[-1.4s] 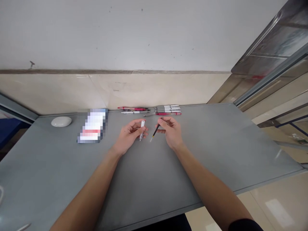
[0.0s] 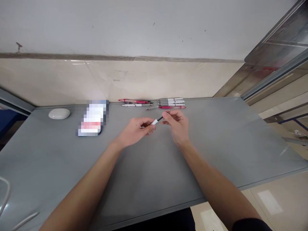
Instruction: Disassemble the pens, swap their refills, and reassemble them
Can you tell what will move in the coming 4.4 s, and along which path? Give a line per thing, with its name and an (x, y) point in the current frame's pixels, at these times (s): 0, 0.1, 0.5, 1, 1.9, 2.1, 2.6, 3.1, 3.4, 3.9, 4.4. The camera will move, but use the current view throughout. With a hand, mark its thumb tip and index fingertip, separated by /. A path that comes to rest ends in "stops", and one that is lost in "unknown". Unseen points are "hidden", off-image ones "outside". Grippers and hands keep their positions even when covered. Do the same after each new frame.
white pen barrel: (150, 125) (150, 125) (147, 125) (137, 123) (135, 120) (135, 120) (140, 125) (138, 124) (139, 126) (144, 127) (144, 127)
black ink refill: (160, 119) (160, 119) (156, 118) (139, 108) (134, 105) (133, 105) (139, 108) (138, 109) (142, 110) (152, 118) (155, 121)
grey pen grip section with metal tip: (152, 110) (152, 110) (152, 110) (152, 110) (147, 108) (152, 103) (158, 115) (156, 123) (157, 124) (167, 114) (174, 111)
left hand: (156, 126)/(159, 128) (156, 126)/(158, 127) (152, 125)/(155, 125) (140, 117)/(143, 116) (137, 115)/(139, 114) (137, 115)/(139, 114) (142, 119)/(145, 117) (141, 120)/(144, 118) (143, 121)/(147, 119) (151, 128)/(152, 126) (151, 128)/(153, 124)
right hand: (165, 113)/(167, 116) (164, 113)/(167, 117) (160, 113)/(163, 118) (153, 109)/(152, 106) (151, 106)/(147, 107) (148, 104)/(143, 100) (159, 114)/(157, 110) (157, 123)/(155, 118) (156, 123)/(155, 119) (168, 112)/(170, 109) (174, 109)/(178, 108)

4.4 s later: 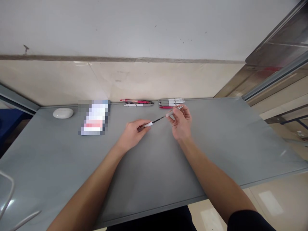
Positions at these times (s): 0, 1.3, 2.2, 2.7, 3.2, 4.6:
white pen barrel: (145, 126) (147, 128) (147, 128) (148, 127) (152, 124) (153, 129)
grey pen grip section with metal tip: (174, 111) (176, 111) (174, 111) (165, 116) (167, 114) (169, 115)
left hand: (152, 128)/(153, 124) (152, 129)/(154, 127) (152, 129)/(155, 128) (154, 129)/(155, 127) (158, 126)/(158, 124) (161, 125)/(160, 133)
right hand: (175, 109)/(178, 108) (178, 108)/(182, 107) (174, 110)/(178, 109) (166, 114)/(169, 111) (168, 113)/(170, 112) (170, 112)/(173, 111)

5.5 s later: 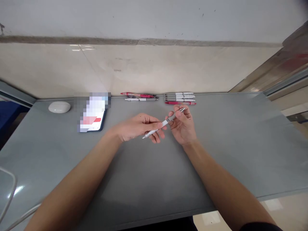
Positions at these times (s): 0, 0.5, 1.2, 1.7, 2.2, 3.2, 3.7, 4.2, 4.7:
white pen barrel: (155, 130) (161, 123) (155, 129) (155, 124) (155, 128) (160, 121) (155, 130) (160, 120) (157, 130)
left hand: (166, 124)/(165, 134) (166, 122)/(162, 132) (165, 125)/(161, 136) (163, 122)/(160, 131) (166, 124)/(161, 135) (165, 121)/(160, 131) (165, 124)/(164, 133) (165, 121)/(160, 130) (166, 124)/(167, 134)
right hand: (176, 112)/(180, 109) (176, 108)/(180, 108) (175, 111)/(178, 110) (174, 110)/(178, 108) (177, 112)/(183, 110) (179, 108)/(181, 107) (180, 112)/(182, 108) (180, 109)/(184, 109) (185, 112)/(187, 109)

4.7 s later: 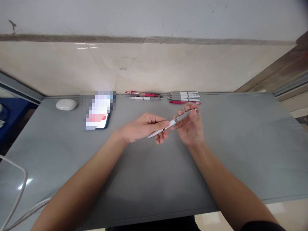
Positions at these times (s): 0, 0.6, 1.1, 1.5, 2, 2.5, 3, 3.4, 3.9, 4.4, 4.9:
white pen barrel: (162, 129) (167, 120) (162, 132) (165, 124) (162, 129) (166, 122) (162, 127) (161, 131) (162, 125) (161, 129) (162, 125)
left hand: (172, 123)/(172, 133) (172, 120)/(166, 131) (172, 123)/(172, 135) (171, 123)/(165, 133) (171, 123)/(169, 134) (171, 122)/(164, 133) (171, 122)/(167, 134) (172, 125)/(169, 136) (171, 122)/(165, 132) (172, 124)/(167, 135) (170, 122)/(166, 132)
right hand: (191, 111)/(193, 109) (189, 107)/(191, 107) (190, 111)/(190, 110) (186, 109)/(190, 108) (187, 109)/(188, 107) (186, 106)/(188, 107) (186, 110)/(188, 107) (186, 112)/(188, 110) (184, 109)/(187, 107) (186, 111)/(188, 110) (184, 109)/(186, 109)

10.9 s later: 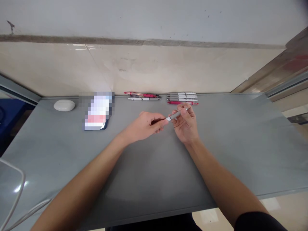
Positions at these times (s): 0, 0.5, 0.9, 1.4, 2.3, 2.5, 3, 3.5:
white pen barrel: (163, 123) (161, 129) (165, 122) (160, 130) (160, 127) (160, 127) (163, 120) (160, 128)
left hand: (169, 121)/(163, 131) (171, 124)/(166, 137) (169, 122)/(163, 132) (170, 124)/(167, 136) (169, 121)/(165, 133) (170, 121)/(166, 133) (169, 121)/(164, 128) (171, 123)/(166, 135)

